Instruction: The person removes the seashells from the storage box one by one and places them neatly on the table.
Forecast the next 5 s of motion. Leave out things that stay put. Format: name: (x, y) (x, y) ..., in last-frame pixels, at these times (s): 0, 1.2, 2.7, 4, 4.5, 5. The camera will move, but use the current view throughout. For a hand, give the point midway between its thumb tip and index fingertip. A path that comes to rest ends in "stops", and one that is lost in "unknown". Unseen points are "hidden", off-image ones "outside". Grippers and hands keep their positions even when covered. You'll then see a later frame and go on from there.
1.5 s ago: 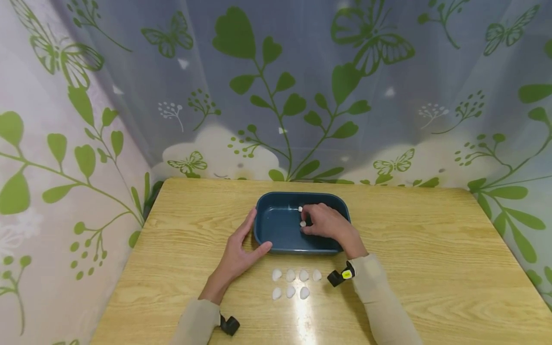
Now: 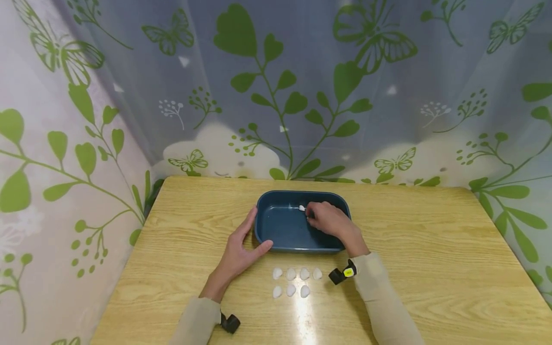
small white and dark seashell: hidden (304, 224) (301, 223) (314, 234) (323, 260) (328, 273)
right hand: (305, 215) (305, 220) (299, 221) (312, 232) (321, 256) (325, 268)

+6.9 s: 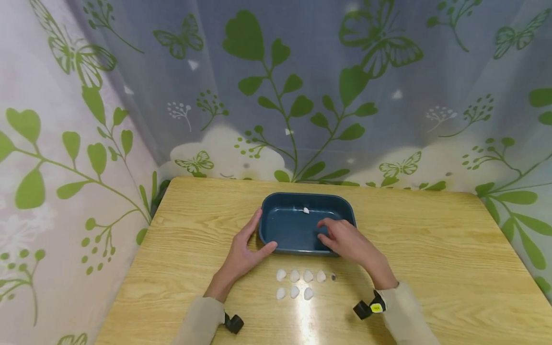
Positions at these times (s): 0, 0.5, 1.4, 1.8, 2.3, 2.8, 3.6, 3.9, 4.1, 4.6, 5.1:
small white seashell: (306, 210) (306, 210) (308, 214) (307, 221) (305, 230) stops
right hand: (315, 229) (308, 214) (304, 217) (302, 223) (307, 224) (302, 228) (305, 229) (306, 228) (305, 229) (306, 227) (302, 229)

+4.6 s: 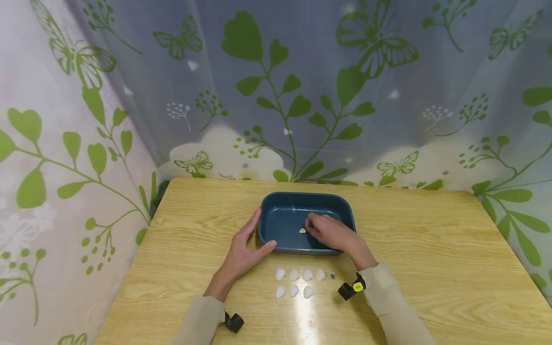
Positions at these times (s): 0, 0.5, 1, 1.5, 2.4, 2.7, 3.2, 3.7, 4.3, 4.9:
small white seashell: (303, 230) (302, 231) (305, 232) (305, 233) (306, 231) (306, 231) (306, 234) (306, 235) (316, 233) (334, 266)
right hand: (305, 227) (301, 228) (304, 229) (303, 230) (310, 232) (309, 233) (305, 233) (306, 233) (316, 232) (335, 263)

